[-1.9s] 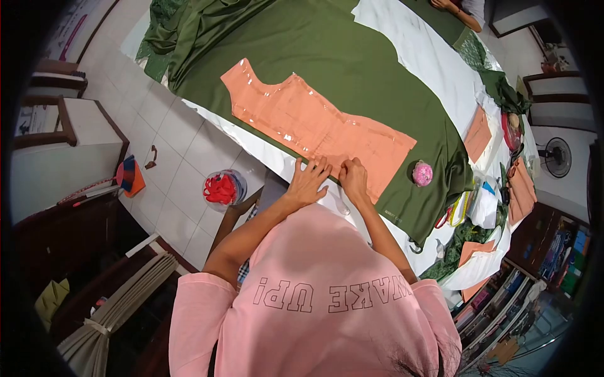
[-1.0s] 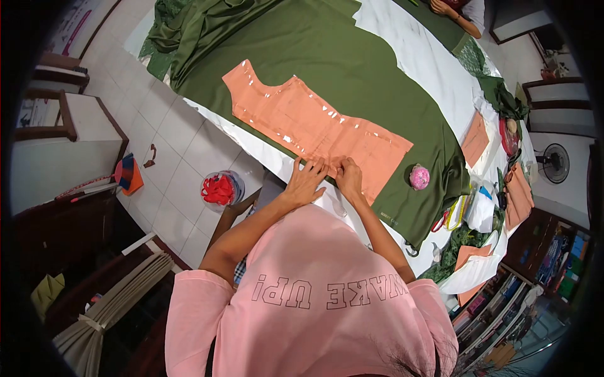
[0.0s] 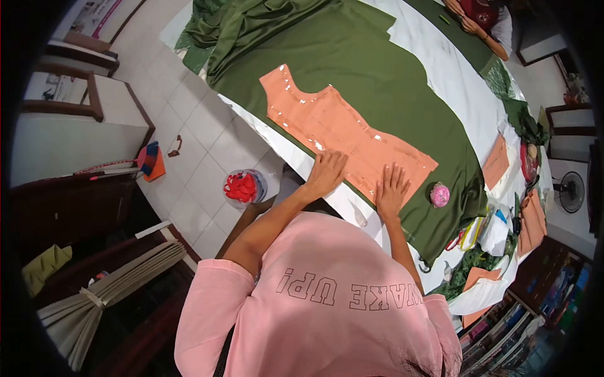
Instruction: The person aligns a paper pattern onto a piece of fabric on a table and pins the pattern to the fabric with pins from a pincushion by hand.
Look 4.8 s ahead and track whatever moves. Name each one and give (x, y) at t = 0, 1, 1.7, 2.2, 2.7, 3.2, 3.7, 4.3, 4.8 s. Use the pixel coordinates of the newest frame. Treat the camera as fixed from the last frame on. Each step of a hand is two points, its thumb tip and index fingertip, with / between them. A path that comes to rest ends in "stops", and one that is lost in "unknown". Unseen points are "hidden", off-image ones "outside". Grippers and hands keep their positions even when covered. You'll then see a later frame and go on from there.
orange paper pattern: (344, 137) (334, 133) (332, 132) (333, 133) (336, 134) (335, 135) (337, 134) stops
left hand: (342, 172)/(344, 157) (277, 117)/(269, 117) (281, 137)/(281, 141) (281, 133)/(281, 138) (282, 133)/(280, 140) (270, 122)/(269, 127) (258, 112)/(256, 115) (265, 113)/(260, 113) (276, 115)/(270, 115)
right hand: (380, 183)/(388, 165) (307, 146)/(311, 125) (294, 145)/(295, 139) (295, 143)/(296, 139) (293, 142)/(295, 139) (318, 153)/(320, 150) (343, 164)/(345, 164) (369, 185)/(372, 191) (327, 156)/(339, 167)

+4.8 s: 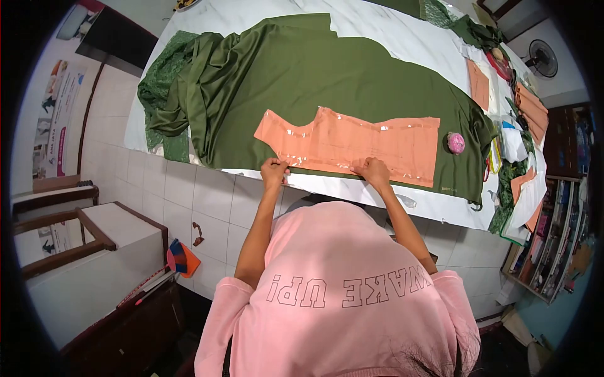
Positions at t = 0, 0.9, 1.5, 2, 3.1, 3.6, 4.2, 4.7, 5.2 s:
left hand: (288, 160)/(282, 163) (286, 161)/(280, 164) (295, 166)/(282, 165) (307, 171)/(276, 194) (318, 174)/(316, 164) (317, 169)/(314, 159) stops
right hand: (353, 169)/(367, 172) (352, 168)/(365, 171) (455, 147)/(454, 148) (461, 138)/(462, 138) (332, 152)/(331, 151) (324, 155)/(324, 152) (322, 153)/(321, 152) (321, 153)/(320, 152) (316, 157)/(314, 153)

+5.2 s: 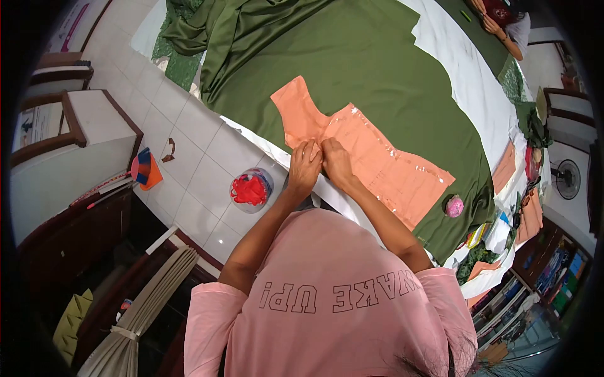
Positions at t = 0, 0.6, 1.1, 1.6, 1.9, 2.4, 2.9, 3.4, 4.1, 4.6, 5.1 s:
olive green satin fabric: (360, 90) (360, 90) (360, 90) (360, 90) (360, 90) (360, 90) (356, 89) (358, 86) (344, 75) stops
pink pincushion: (455, 206) (455, 206) (455, 206) (455, 206) (455, 206) (455, 206) (460, 209) (457, 210) (372, 137) (385, 161) (383, 157)
left hand: (323, 164)/(320, 152) (341, 157)/(331, 131) (339, 156)/(326, 129) (334, 144)/(323, 117) (328, 143)/(318, 114) (273, 111)/(264, 88) (245, 117)/(222, 114) (240, 109)/(232, 107) (210, 109)/(206, 99) (270, 141)/(277, 116) (249, 125)/(256, 109)
right hand: (325, 153)/(326, 148) (413, 195)/(430, 186) (413, 199)/(431, 191) (397, 186)/(416, 176) (356, 164)/(374, 148) (361, 166)/(378, 152) (455, 210)/(463, 208) (452, 207)/(464, 204) (366, 142)/(380, 128) (376, 162)/(392, 153) (386, 161)/(397, 155)

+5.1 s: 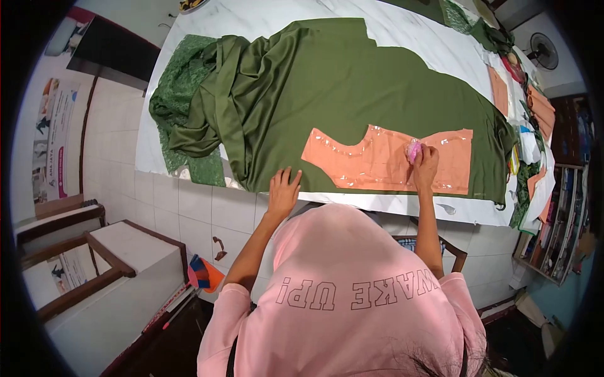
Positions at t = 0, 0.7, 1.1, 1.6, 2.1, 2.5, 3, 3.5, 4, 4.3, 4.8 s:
olive green satin fabric: (349, 106) (339, 109) (337, 108) (341, 107) (345, 106) (345, 105) (343, 106) stops
left hand: (299, 188)/(298, 172) (290, 179)/(289, 175) (295, 163)/(294, 160) (249, 182)/(241, 185) (245, 176)/(245, 179) (252, 178)/(251, 179) (267, 179)/(268, 186) (266, 175)/(267, 185) (286, 181)/(286, 188) (303, 178)/(308, 182) (264, 186)/(259, 191)
right hand: (419, 153)/(424, 143) (316, 183)/(314, 175) (321, 173)/(321, 168) (317, 194)/(310, 186) (322, 192)/(314, 181) (321, 194)/(312, 179) (321, 193)/(311, 177) (314, 182)/(315, 179) (320, 174)/(320, 173) (321, 175)/(322, 174) (314, 186)/(315, 180)

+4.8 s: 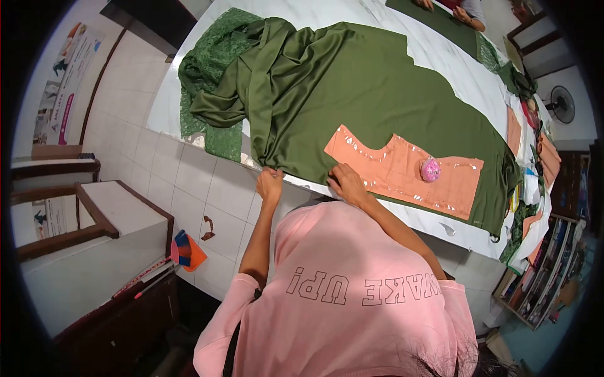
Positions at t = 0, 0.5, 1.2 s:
left hand: (280, 170)/(274, 174) (296, 142)/(302, 143) (295, 160)/(299, 159)
right hand: (332, 180)/(335, 174) (328, 156)/(331, 151) (328, 165)/(328, 164)

